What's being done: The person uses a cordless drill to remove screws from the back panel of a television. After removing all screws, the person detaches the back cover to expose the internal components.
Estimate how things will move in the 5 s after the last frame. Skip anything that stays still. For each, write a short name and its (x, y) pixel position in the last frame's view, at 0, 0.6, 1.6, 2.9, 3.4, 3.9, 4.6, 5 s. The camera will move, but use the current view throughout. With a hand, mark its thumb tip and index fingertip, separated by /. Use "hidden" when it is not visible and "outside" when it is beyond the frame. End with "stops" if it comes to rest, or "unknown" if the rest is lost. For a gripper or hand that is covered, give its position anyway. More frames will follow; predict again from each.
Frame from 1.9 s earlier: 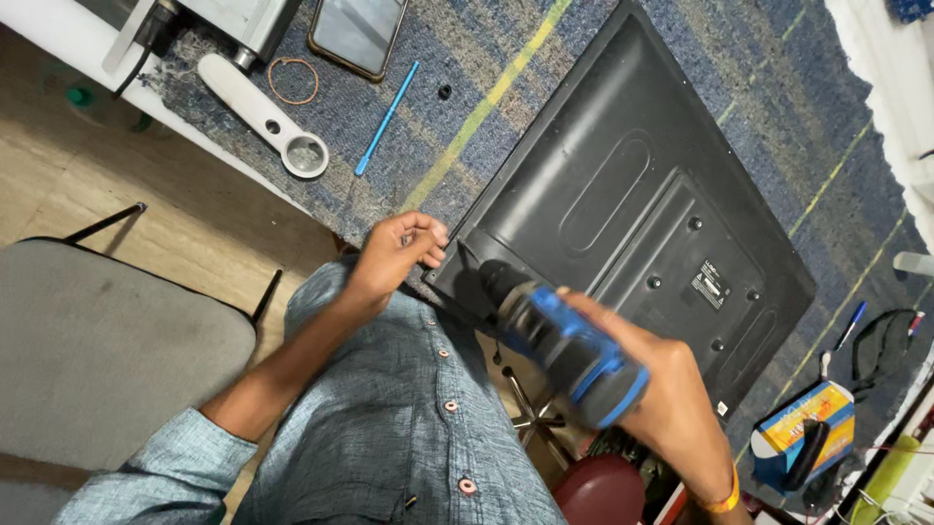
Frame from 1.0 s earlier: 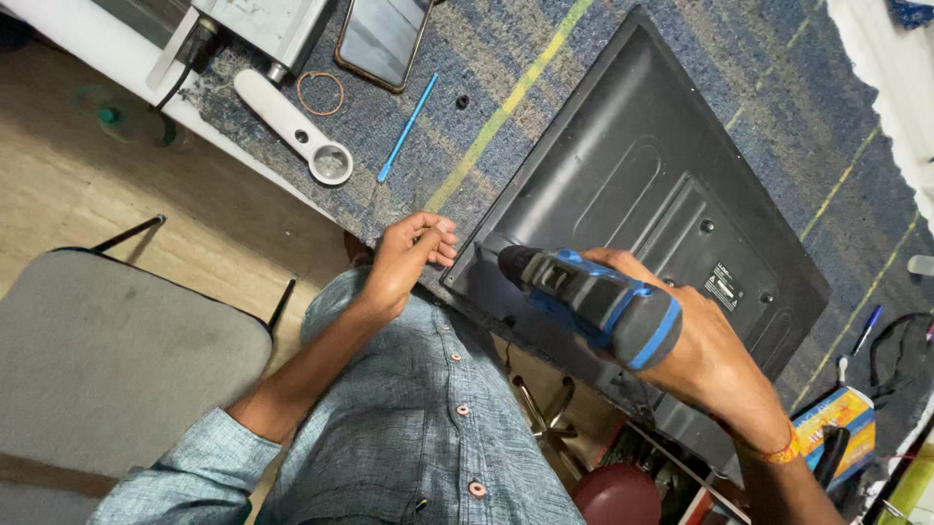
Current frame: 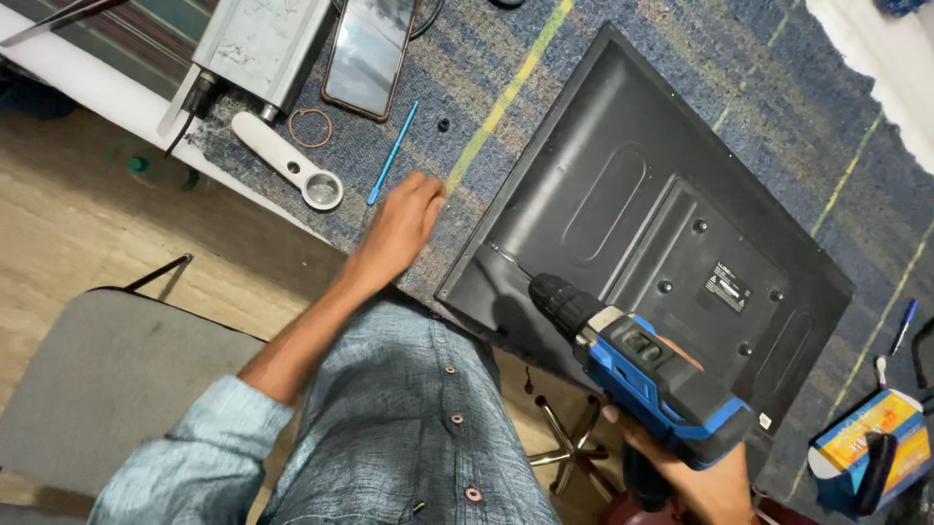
blue and black cordless drill: (654, 379) (664, 401) (645, 407) (643, 399) (639, 354) (666, 327) (698, 392) (703, 417)
left hand: (440, 203)/(439, 198) (410, 192)/(429, 175) (460, 321)/(489, 242) (465, 328)/(491, 247) (469, 324)/(495, 246) (471, 327)/(497, 249) (424, 218)/(436, 206) (479, 341)/(508, 257)
right hand: (616, 420)/(651, 350) (620, 428)/(657, 371) (604, 429)/(646, 378) (610, 423)/(644, 372) (674, 400)/(637, 308) (653, 368)/(642, 292) (666, 429)/(685, 352) (670, 451)/(694, 389)

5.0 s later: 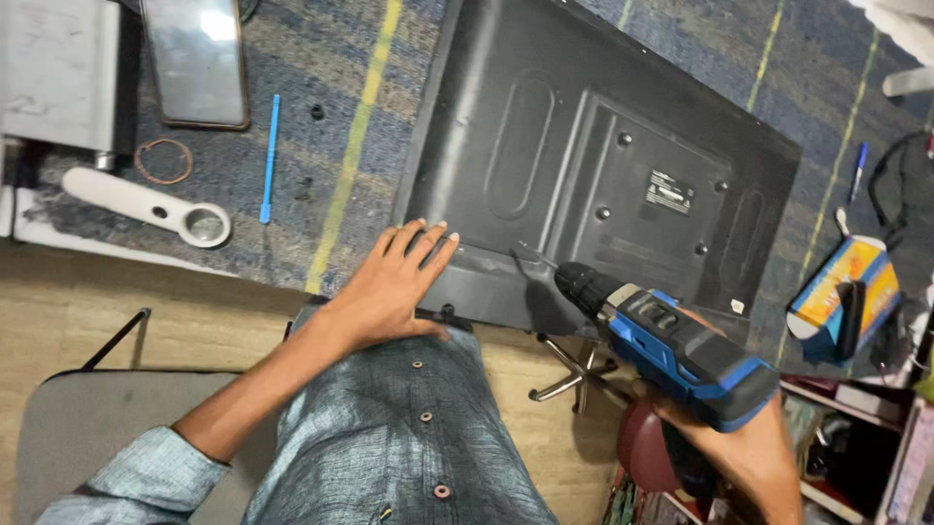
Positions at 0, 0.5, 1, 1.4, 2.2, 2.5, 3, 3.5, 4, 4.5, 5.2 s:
blue and black cordless drill: (680, 356) (682, 382) (634, 394) (608, 409) (663, 407) (662, 406) (700, 313) (714, 348) (728, 375) (680, 321) (647, 314)
left hand: (440, 328)/(446, 233) (447, 319)/(437, 230) (449, 318)/(440, 229) (446, 318)/(442, 229) (452, 313)/(445, 234) (453, 317)/(442, 236) (457, 317)/(446, 235) (467, 334)/(452, 230) (522, 230)/(536, 229) (465, 201)/(485, 208) (469, 200)/(476, 202)
right hand: (651, 399)/(667, 328) (650, 419)/(665, 390) (651, 430)/(649, 341) (666, 421)/(604, 351) (626, 423)/(667, 375) (626, 423)/(662, 373) (684, 356)/(672, 286) (706, 399)/(719, 314) (687, 406)/(695, 368) (652, 356)/(660, 317) (623, 345)/(630, 300)

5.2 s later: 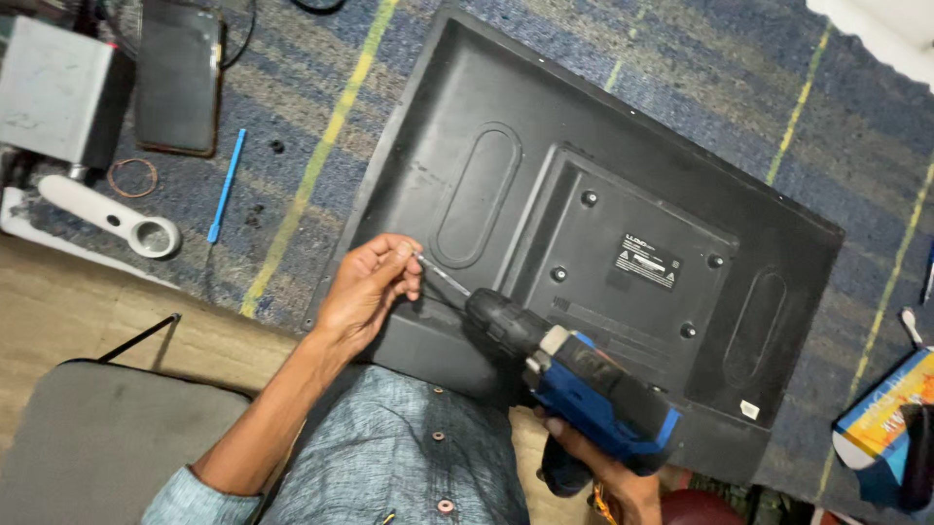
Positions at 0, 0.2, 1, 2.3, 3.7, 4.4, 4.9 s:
blue and black cordless drill: (591, 394) (585, 424) (664, 360) (707, 229) (682, 297) (718, 313) (685, 362)
left hand: (406, 249)/(417, 251) (385, 239)/(392, 243) (414, 386)/(434, 288) (374, 367)/(412, 309) stops
right hand: (556, 426)/(576, 375) (560, 423)/(585, 364) (618, 388)/(658, 327) (693, 296)/(692, 261) (657, 344)/(667, 258) (680, 350)/(694, 322) (642, 383)/(659, 361)

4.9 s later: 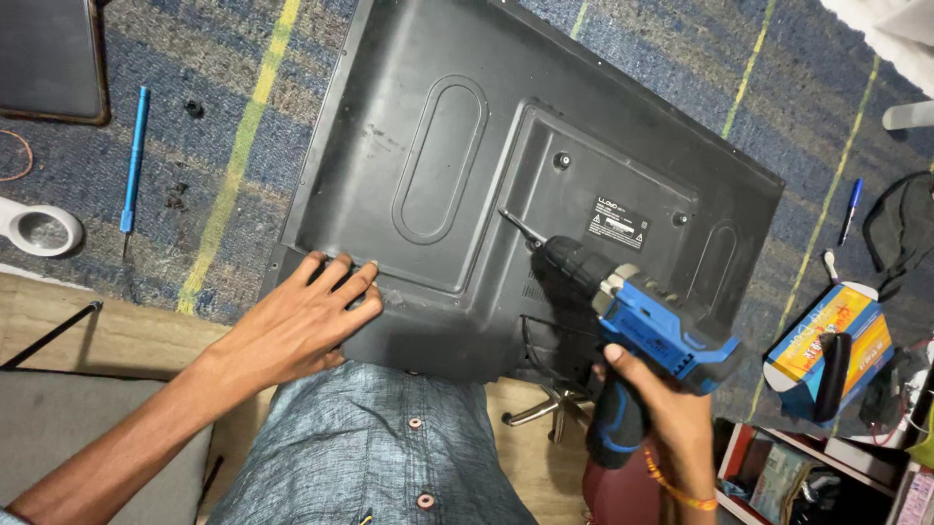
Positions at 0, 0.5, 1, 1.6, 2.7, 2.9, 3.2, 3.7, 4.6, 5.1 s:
blue and black cordless drill: (654, 330) (590, 376) (620, 300) (650, 236) (715, 284) (709, 265) (691, 235) (690, 217) (677, 208) (702, 99)
left hand: (337, 362)/(374, 298) (337, 364)/(374, 300) (338, 360)/(378, 297) (334, 358)/(375, 298) (500, 218)/(504, 201) (488, 213)/(496, 207) (492, 208)/(492, 195) (487, 211)/(490, 191) (257, 139)/(241, 143) (252, 159)/(233, 163)
right hand: (614, 354)/(628, 329) (552, 380)/(594, 355) (630, 339)/(622, 244) (624, 297)/(616, 205) (659, 318)/(691, 281) (658, 304)/(683, 272) (641, 269)/(674, 234) (638, 251)/(667, 217) (630, 245)/(657, 208) (684, 176)/(680, 130)

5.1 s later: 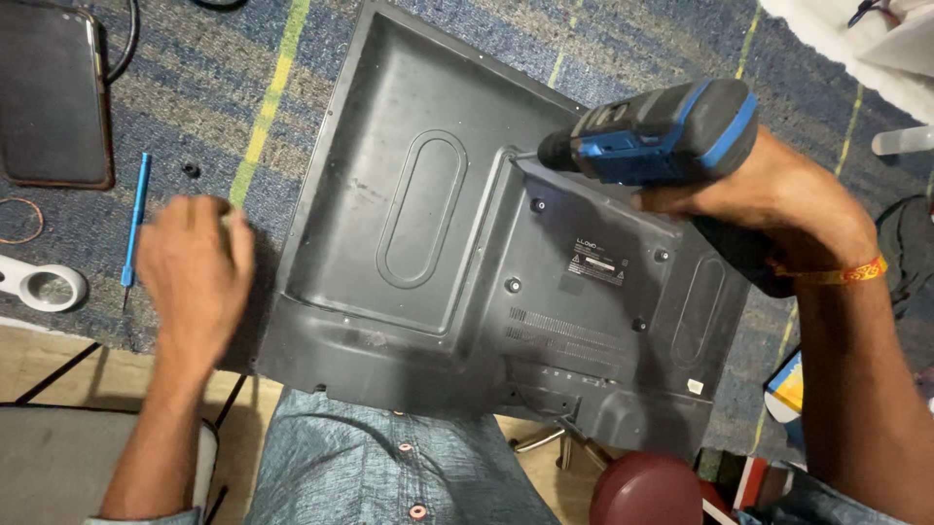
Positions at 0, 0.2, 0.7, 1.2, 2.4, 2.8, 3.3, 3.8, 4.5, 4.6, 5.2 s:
blue and black cordless drill: (664, 139) (669, 140) (708, 256) (711, 386) (696, 438) (693, 446) (695, 438) (696, 434) (667, 380) (659, 341) (616, 261)
left hand: (242, 216)/(225, 221) (320, 239)/(310, 233) (502, 259)/(495, 221) (508, 155)/(505, 149) (508, 159)/(514, 150) (505, 152)/(507, 140) (511, 154)/(511, 137) (536, 139)/(526, 122) (384, 400)/(403, 314) (327, 374)/(367, 317) (323, 400)/(369, 336)
right hand: (654, 212)/(647, 168) (646, 212)/(640, 167) (663, 308)/(688, 228) (653, 407)/(710, 343) (644, 448)/(696, 403) (642, 453)/(692, 412) (645, 444)/(699, 403) (639, 436)/(690, 381) (614, 389)/(662, 333) (603, 365)/(652, 308) (576, 293)/(601, 265)

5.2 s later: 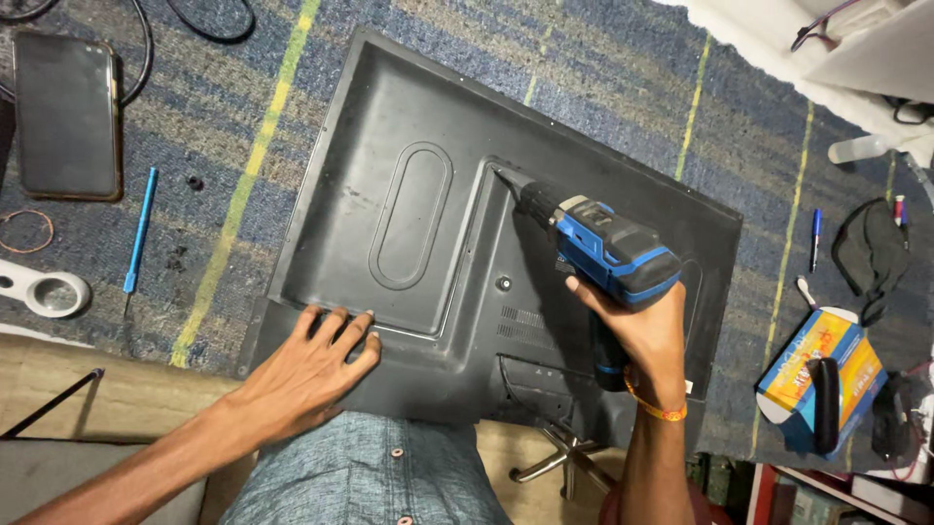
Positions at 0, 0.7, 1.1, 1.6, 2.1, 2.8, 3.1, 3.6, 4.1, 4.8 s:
blue and black cordless drill: (610, 251) (654, 140) (652, 149) (682, 278) (686, 424) (692, 439) (735, 406) (724, 307) (720, 305) (734, 286)
left hand: (335, 399)/(379, 335) (338, 389)/(384, 338) (341, 395)/(385, 339) (405, 387)/(410, 315) (441, 422)/(456, 345) (532, 270)/(506, 247) (547, 220)/(515, 210) (535, 228)/(509, 211) (543, 233)/(534, 219) (548, 229)/(540, 222)
right hand: (574, 283)/(596, 256) (628, 202)/(638, 176) (624, 210)/(627, 158) (639, 324)/(669, 243) (624, 445)/(671, 413) (639, 448)/(686, 410) (689, 424)/(728, 375) (696, 335)/(714, 312) (691, 331)/(715, 291) (705, 318)/(720, 291)

